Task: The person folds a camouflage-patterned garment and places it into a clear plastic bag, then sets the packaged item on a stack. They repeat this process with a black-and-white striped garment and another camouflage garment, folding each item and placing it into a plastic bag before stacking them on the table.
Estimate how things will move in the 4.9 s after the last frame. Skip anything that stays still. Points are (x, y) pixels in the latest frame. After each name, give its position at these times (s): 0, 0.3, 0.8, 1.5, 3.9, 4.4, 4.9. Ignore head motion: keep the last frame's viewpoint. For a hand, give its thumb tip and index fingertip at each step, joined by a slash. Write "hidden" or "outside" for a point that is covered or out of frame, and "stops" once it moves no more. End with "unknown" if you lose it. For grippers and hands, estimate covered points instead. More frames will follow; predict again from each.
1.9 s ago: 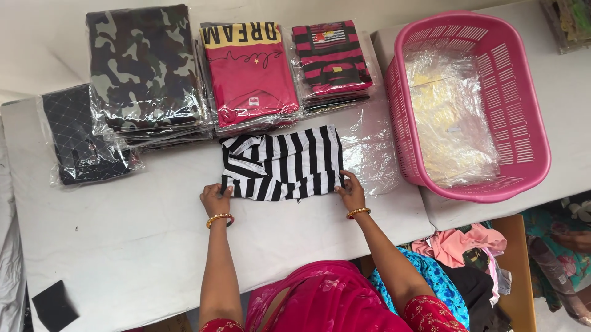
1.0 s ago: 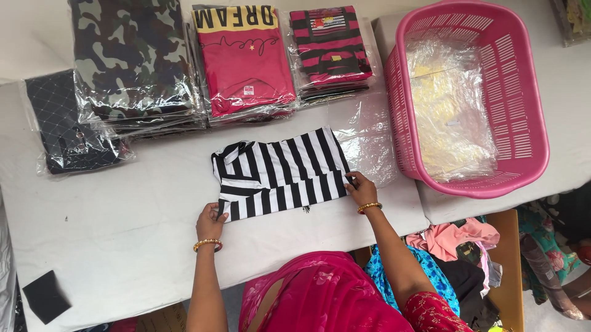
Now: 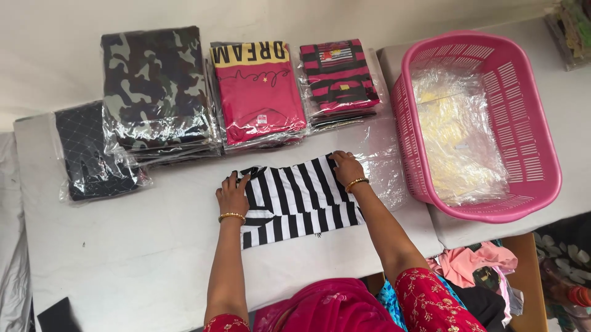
black-and-white striped garment: (297, 200) (296, 205) (296, 209) (295, 207) (285, 199) (295, 201) (294, 200)
left hand: (243, 197)/(246, 176) (241, 179)/(242, 173) (245, 220)/(243, 219) (230, 200)/(227, 194) unknown
right hand: (336, 168)/(331, 158) (337, 165)/(329, 153) (347, 183)/(344, 182) (342, 173)/(346, 169) (332, 198)/(333, 178) (344, 173)/(350, 161) (346, 167)/(355, 158)

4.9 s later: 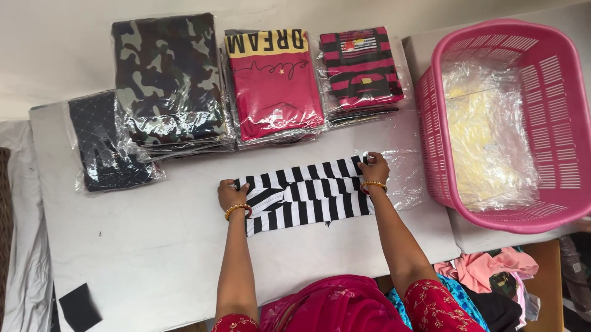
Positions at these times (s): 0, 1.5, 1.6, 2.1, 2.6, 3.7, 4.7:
black-and-white striped garment: (305, 195) (303, 196) (303, 196) (305, 196) (301, 195) (309, 201) (290, 206)
left hand: (247, 186)/(233, 184) (249, 225)/(243, 223) (247, 226)/(243, 224) (246, 239)/(234, 224) (244, 240)/(231, 221) (381, 244)/(383, 223) (333, 239)/(329, 223)
right hand: (359, 163)/(369, 154) (367, 202)/(372, 186) (366, 206)/(370, 194) (367, 207)/(370, 195) (364, 209)/(370, 195) (361, 167)/(367, 150) (318, 172)/(313, 171)

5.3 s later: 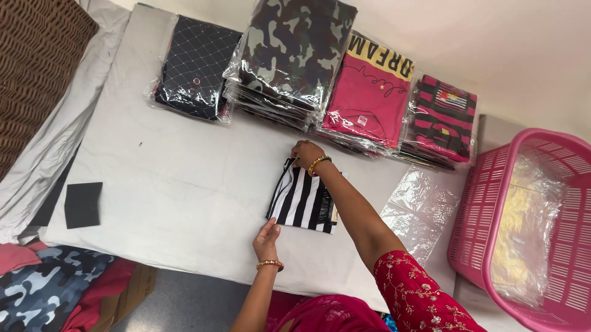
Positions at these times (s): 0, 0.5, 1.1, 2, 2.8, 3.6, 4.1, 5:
black-and-white striped garment: (303, 197) (309, 200) (351, 181) (339, 205) (341, 205) (346, 209) (359, 201) (442, 262)
left hand: (280, 226)/(274, 218) (283, 213)/(269, 197) (314, 210)/(334, 194) (346, 203)/(365, 194) (314, 213)/(306, 198) (336, 227)/(322, 209) (373, 239)/(370, 217) (401, 226)/(409, 222)
right hand: (294, 167)/(293, 159) (317, 174)/(312, 167) (382, 209)/(384, 203) (368, 219)/(375, 212) (378, 221)/(385, 213) (362, 219)/(378, 193) (362, 214)/(360, 203) (448, 266)/(455, 256)

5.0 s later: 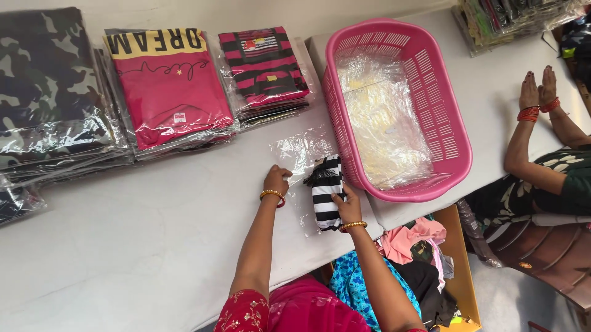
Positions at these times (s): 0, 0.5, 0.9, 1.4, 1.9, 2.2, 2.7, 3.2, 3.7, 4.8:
black-and-white striped garment: (326, 193) (293, 184) (281, 191) (279, 192) (280, 190) (282, 190) (252, 186) (235, 215) (235, 208) (248, 211)
clear plastic bag: (303, 166) (190, 219) (166, 230) (154, 239) (176, 214) (175, 212) (174, 224) (177, 215) (183, 207) (177, 204)
left hand: (285, 182)/(290, 174) (209, 228)/(207, 211) (198, 264)/(178, 243) (185, 236)/(181, 239) (228, 224)/(214, 215) (216, 218)/(211, 220) (218, 221)/(215, 213) (215, 233)/(215, 198) (214, 230)/(225, 198) (225, 225)/(231, 200)
right hand: (331, 193)/(334, 180) (299, 184)/(299, 170) (286, 192)/(284, 176) (285, 193)/(283, 177) (286, 191)/(285, 174) (288, 191)/(287, 175) (263, 195)/(253, 178) (252, 223)/(233, 221) (257, 212)/(233, 202) (223, 227)/(207, 210)

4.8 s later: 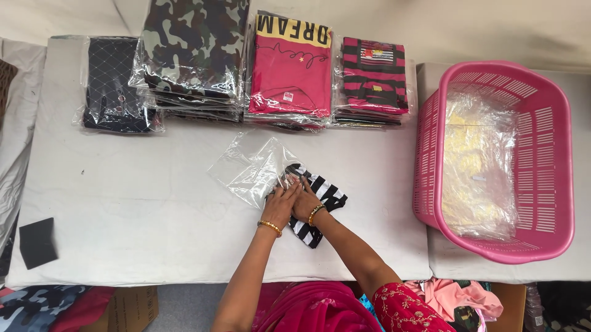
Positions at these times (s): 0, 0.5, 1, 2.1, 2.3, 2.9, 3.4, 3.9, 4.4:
black-and-white striped garment: (309, 201) (301, 204) (297, 200) (296, 199) (287, 196) (282, 182) (284, 183) (283, 185) (286, 188)
clear plastic bag: (257, 171) (261, 179) (258, 177) (261, 178) (261, 181) (280, 180) (282, 181) (283, 184) (286, 187)
left hand: (287, 204)/(300, 185) (300, 239)/(280, 231) (311, 224)/(305, 223) (291, 205)/(294, 189) (293, 207)/(298, 190) (307, 220)/(319, 203) (309, 228)/(319, 213) (321, 247)/(326, 232) (304, 248)/(309, 235)
right hand: (284, 205)/(277, 186) (326, 195)/(334, 177) (321, 207)/(324, 187) (313, 228)/(302, 206) (306, 226)/(297, 205) (300, 207)/(299, 190) (304, 213)/(305, 197) (317, 203)/(304, 188) (302, 226)/(288, 208)

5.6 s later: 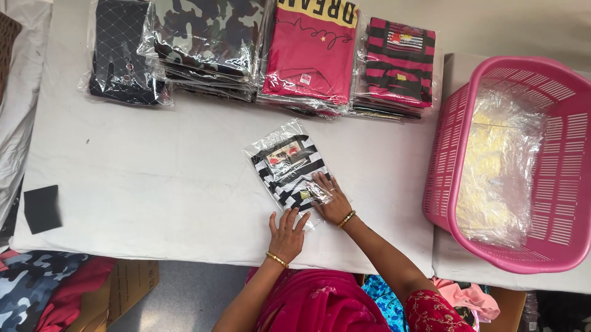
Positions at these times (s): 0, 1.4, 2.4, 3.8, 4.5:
black-and-white striped garment: (292, 173) (292, 166) (286, 154) (288, 155) (290, 167)
clear plastic bag: (291, 173) (290, 168) (290, 167) (288, 155) (289, 165)
left hand: (303, 232)/(306, 212) (302, 222)/(309, 199) (282, 205)/(293, 189) (267, 188)/(265, 192) (272, 189)/(254, 178)
right hand: (313, 202)/(306, 185) (301, 202)/(288, 184) (335, 201)/(326, 196) (323, 166)/(331, 175) (319, 178)/(323, 171)

